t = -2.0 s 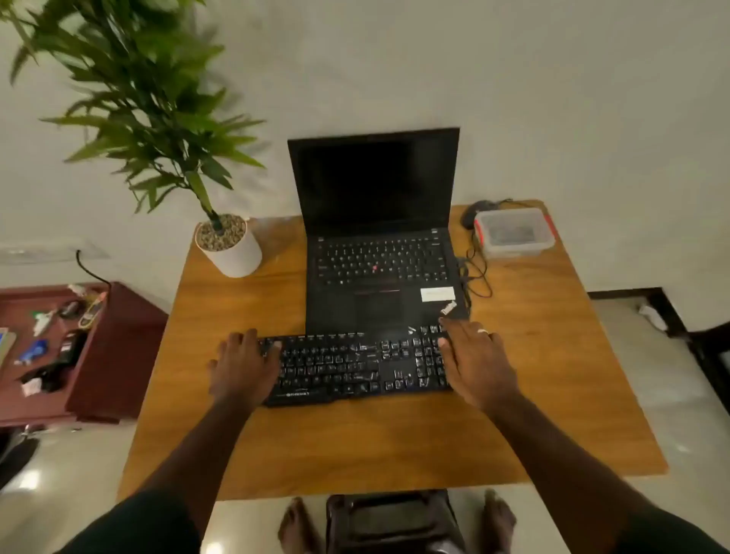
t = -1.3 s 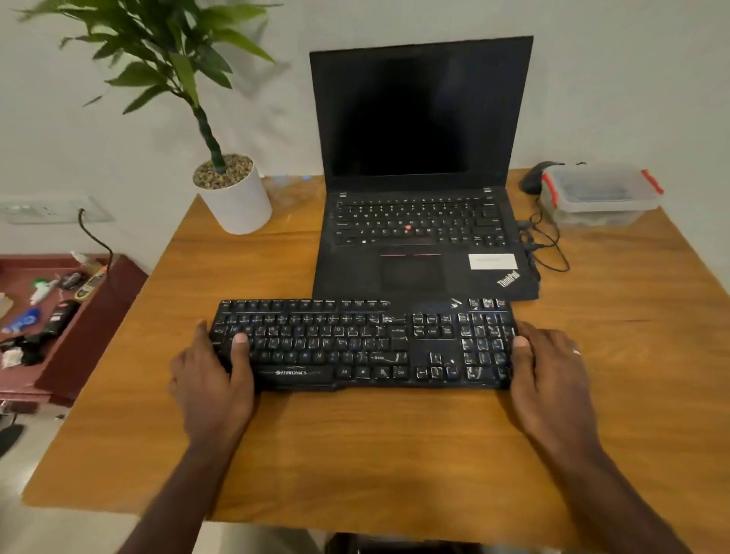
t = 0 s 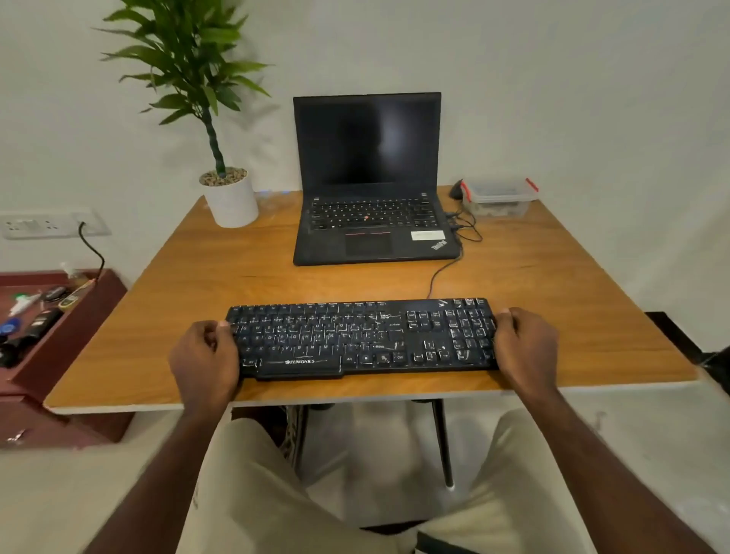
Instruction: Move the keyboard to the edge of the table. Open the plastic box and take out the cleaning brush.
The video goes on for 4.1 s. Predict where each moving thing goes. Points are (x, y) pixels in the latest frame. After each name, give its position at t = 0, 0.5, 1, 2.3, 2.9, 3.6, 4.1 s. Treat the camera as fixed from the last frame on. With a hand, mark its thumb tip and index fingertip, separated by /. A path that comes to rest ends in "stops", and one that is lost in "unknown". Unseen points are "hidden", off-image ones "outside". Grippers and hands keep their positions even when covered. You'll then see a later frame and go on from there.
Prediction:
clear plastic box with red clips: (497, 202) (497, 202) (497, 202) (496, 201) (515, 224) (491, 277) (490, 277)
clear plastic lid: (500, 188) (500, 188) (500, 188) (498, 189) (520, 208) (496, 261) (495, 261)
left hand: (220, 322)/(220, 329) (233, 321)/(226, 325) (241, 325)/(225, 324) (457, 187)/(454, 199) (479, 217)/(477, 233) (455, 261)/(451, 269) (454, 253)/(457, 271)
right hand: (506, 311)/(501, 336) (502, 315)/(502, 334) (498, 314)/(492, 325) (508, 192)/(508, 204) (536, 216)/(525, 224) (550, 259)/(553, 286) (548, 263)/(531, 280)

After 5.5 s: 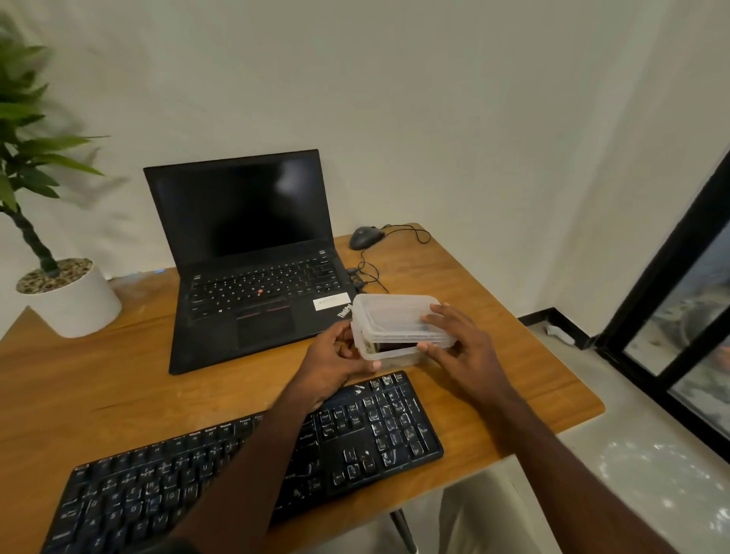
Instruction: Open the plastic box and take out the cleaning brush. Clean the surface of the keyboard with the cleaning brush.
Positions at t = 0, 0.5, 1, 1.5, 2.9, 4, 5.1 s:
black external keyboard: (251, 468) (251, 468) (251, 468) (251, 468) (269, 455) (286, 445) (291, 445)
clear plastic lid: (401, 318) (435, 287) (430, 297) (440, 299) stops
black cleaning brush: (394, 344) (402, 334) (397, 333) (389, 332) (308, 398) (276, 429) (216, 408)
left hand: (380, 370)/(364, 326) (377, 371)/(365, 326) (364, 370)/(356, 322) (365, 373)/(355, 327) (84, 498)/(84, 480) (115, 470)/(99, 463) (134, 489)/(93, 452)
right hand: (423, 342)/(423, 315) (466, 280)/(465, 273) (452, 302)/(456, 286) (388, 342)/(380, 314) (299, 382)/(275, 403) (256, 439)/(257, 424) (202, 424)/(219, 391)

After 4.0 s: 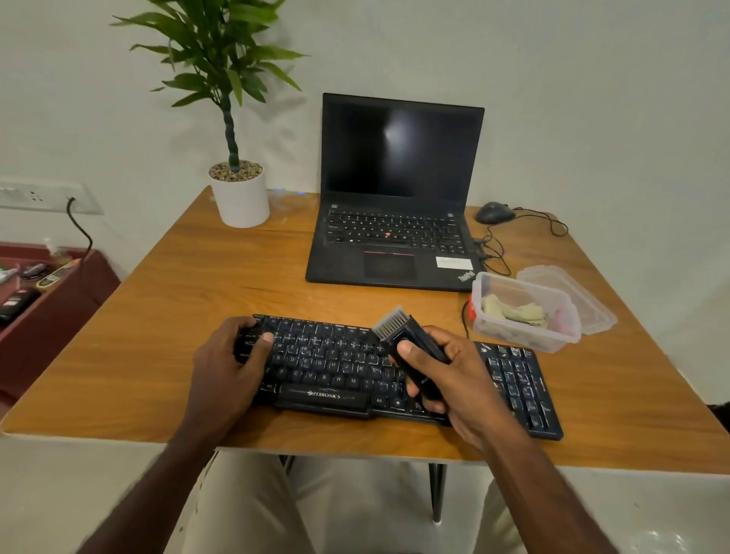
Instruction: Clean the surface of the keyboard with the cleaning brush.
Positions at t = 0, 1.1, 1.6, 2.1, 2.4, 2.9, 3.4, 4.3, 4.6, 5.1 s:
black cleaning brush: (415, 350) (367, 313) (261, 296) (262, 283) (279, 283) (269, 287) (296, 295) (312, 294) (300, 284) (339, 301)
left hand: (272, 335)/(259, 325) (288, 353)/(252, 316) (284, 351)/(254, 330) (281, 351)/(249, 331) (281, 351)/(248, 331) (281, 352)/(250, 336) (280, 352)/(246, 331) (280, 351)/(249, 334) (281, 351)/(250, 335) (304, 369)/(267, 314)
right hand: (400, 350)/(396, 340) (356, 322)/(371, 301) (246, 304)/(257, 288) (245, 290)/(257, 273) (264, 295)/(276, 279) (255, 294)/(267, 279) (282, 301)/(287, 282) (299, 297)/(306, 282) (285, 288)/(296, 271) (326, 305)/(334, 290)

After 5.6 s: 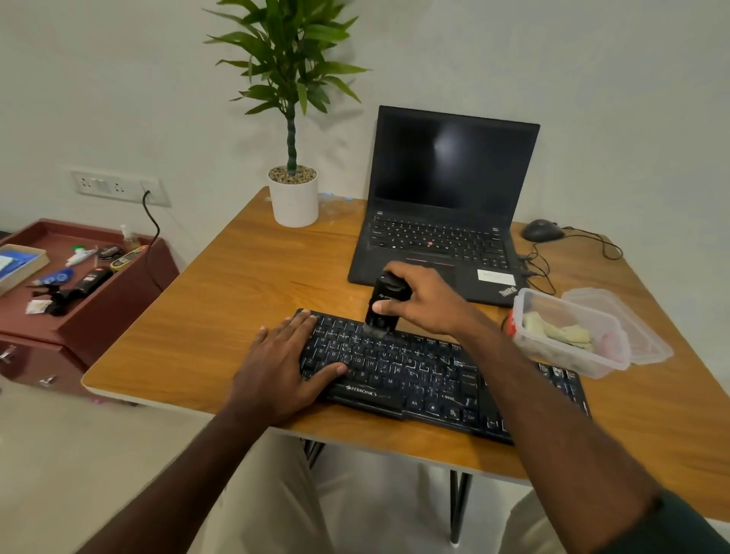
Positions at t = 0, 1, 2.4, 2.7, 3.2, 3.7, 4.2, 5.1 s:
black cleaning brush: (387, 303) (404, 304) (428, 314) (432, 313) (445, 314) (482, 317) (441, 316) (453, 303)
right hand: (373, 308)/(381, 291) (392, 308)/(400, 292) (415, 317)/(422, 302) (422, 314)/(428, 295) (434, 316)/(441, 300) (473, 316)/(478, 300) (430, 321)/(435, 301) (442, 307)/(449, 285)

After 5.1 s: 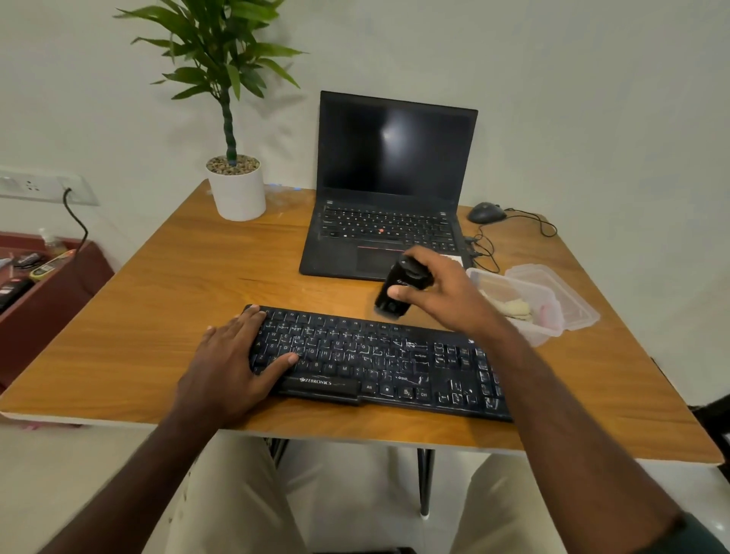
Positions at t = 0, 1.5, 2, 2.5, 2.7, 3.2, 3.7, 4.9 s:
black external keyboard: (383, 361) (354, 352) (335, 358) stops
black cleaning brush: (401, 287) (453, 299) (436, 301) (431, 301) (447, 311) (443, 308) (481, 309) (493, 316)
left hand: (294, 355)/(263, 313) (427, 405)/(395, 318) (406, 409)/(367, 336) (403, 408)/(365, 341) stops
right hand: (392, 292)/(397, 270) (439, 302)/(448, 284) (419, 308)/(431, 289) (419, 299)/(430, 285) (433, 307)/(445, 290) (427, 311)/(439, 294) (468, 312)/(474, 291) (487, 320)/(491, 304)

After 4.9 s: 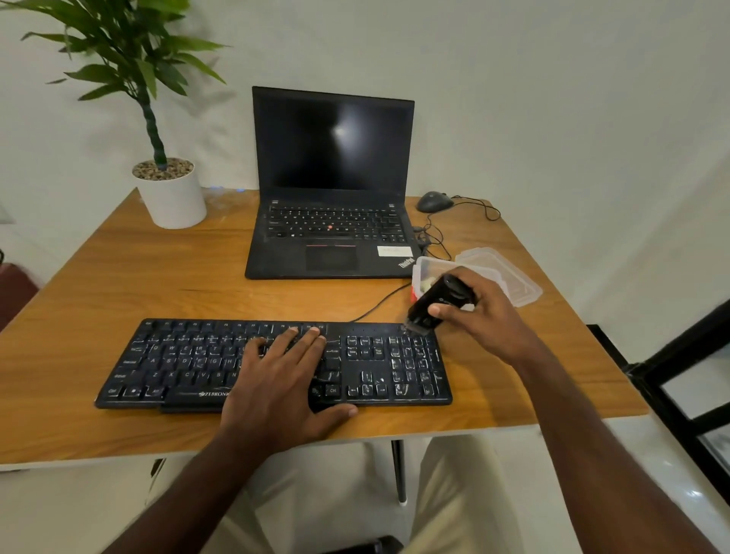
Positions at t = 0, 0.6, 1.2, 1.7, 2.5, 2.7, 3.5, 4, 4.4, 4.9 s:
black external keyboard: (278, 364) (279, 365) (277, 365) (276, 365) (276, 365) (278, 364) (276, 365) (277, 366) (277, 367) (326, 377)
black cleaning brush: (438, 303) (440, 299) (442, 300) (412, 309) (417, 306) (413, 307) (416, 307) (445, 305) (413, 308) (378, 298)
left hand: (356, 403)/(316, 346) (356, 403)/(316, 346) (355, 404)/(316, 346) (354, 404)/(316, 345) (356, 404)/(315, 346) (356, 403)/(315, 345) (354, 404)/(316, 345) (355, 403)/(315, 346) (355, 403)/(315, 346) (418, 412)/(365, 350)
right hand: (432, 308)/(436, 291) (436, 306)/(440, 288) (430, 308)/(434, 289) (404, 319)/(405, 299) (407, 315)/(412, 293) (404, 314)/(412, 295) (408, 316)/(412, 293) (433, 317)/(438, 294) (399, 317)/(405, 296) (368, 299)/(381, 285)

